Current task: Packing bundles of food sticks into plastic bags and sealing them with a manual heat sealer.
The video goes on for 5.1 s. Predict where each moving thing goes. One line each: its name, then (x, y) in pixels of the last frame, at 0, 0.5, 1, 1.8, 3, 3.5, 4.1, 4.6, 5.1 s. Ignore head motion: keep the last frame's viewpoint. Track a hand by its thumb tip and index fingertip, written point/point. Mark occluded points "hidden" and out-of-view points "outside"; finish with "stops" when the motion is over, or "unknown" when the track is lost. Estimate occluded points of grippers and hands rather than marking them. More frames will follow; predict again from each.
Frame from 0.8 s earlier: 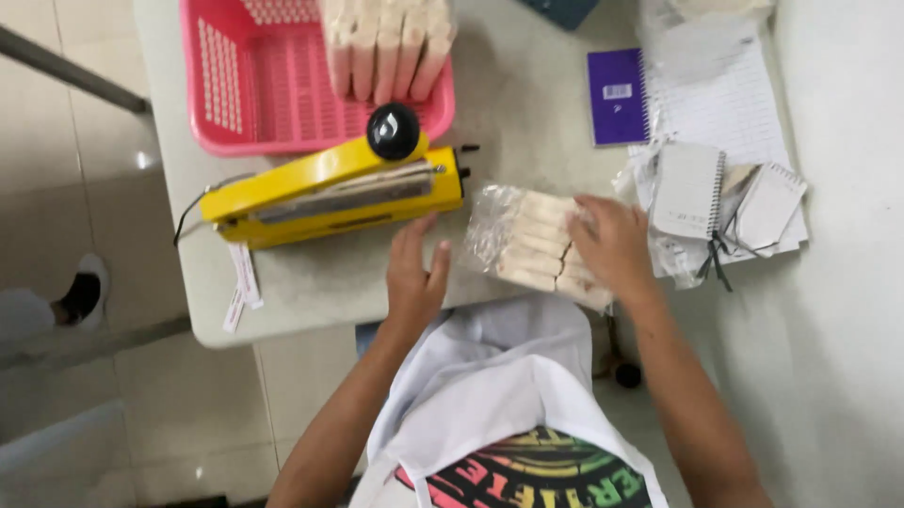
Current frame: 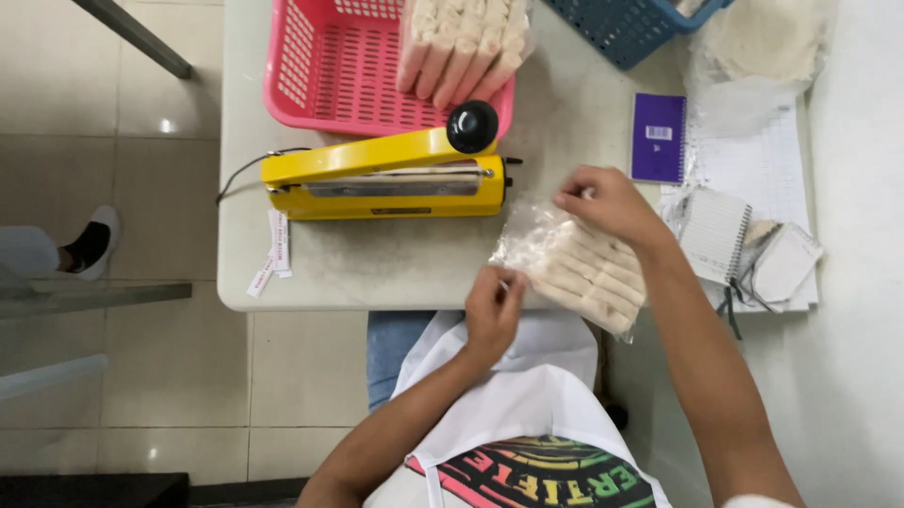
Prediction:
clear plastic bag of food sticks: (576, 264) (428, 273) (411, 283) (453, 261) (395, 232) (393, 236) (393, 234) (393, 232) (409, 266)
left hand: (519, 281)/(515, 286) (380, 273)/(380, 273) (389, 276)/(395, 269) (440, 263)/(428, 223) (371, 233)/(366, 205) (372, 228)/(365, 200) (374, 229)/(362, 201) (377, 232)/(360, 201) (393, 293)/(383, 243)
right hand: (560, 210)/(563, 211) (484, 267)/(483, 270) (431, 287)/(429, 274) (474, 186)/(479, 188) (506, 120)/(508, 120) (470, 142)/(484, 160) (467, 142)/(476, 158) (466, 135)/(474, 149) (435, 251)/(434, 253)

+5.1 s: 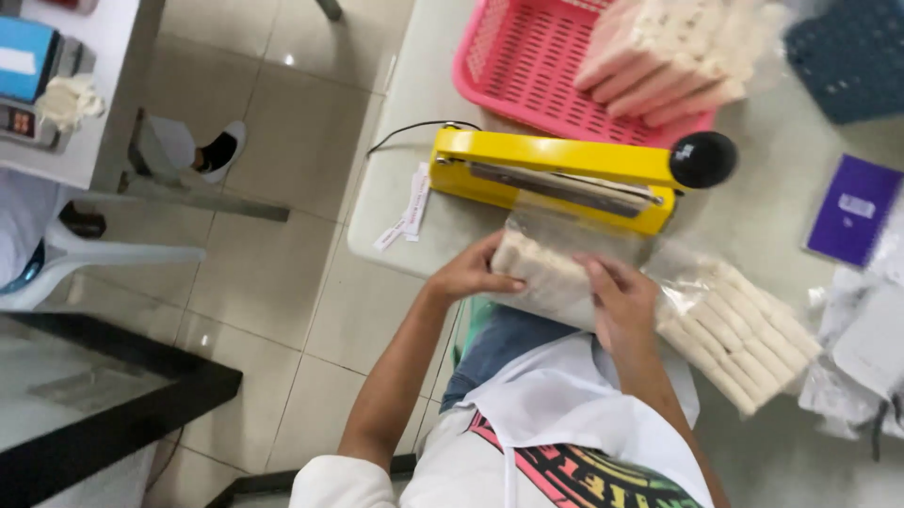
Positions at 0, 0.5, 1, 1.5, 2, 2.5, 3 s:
clear plastic bag of food sticks: (551, 271) (540, 287) (543, 275) (558, 273) (588, 283) (585, 277) (578, 277)
small white paper label: hidden (415, 201) (403, 210) (559, 260) (590, 278) (586, 274) (582, 270)
left hand: (526, 292)/(531, 240) (425, 217)/(402, 210) (402, 208)/(400, 205) (535, 245)/(523, 245) (603, 277)/(577, 261) (575, 264)/(570, 268) (559, 282)/(566, 257)
right hand: (585, 265)/(583, 267) (574, 294)/(574, 291) (581, 282)/(580, 280) (597, 286)/(590, 281) (599, 287)/(589, 275) (615, 275)/(598, 264) (617, 276)/(605, 267)

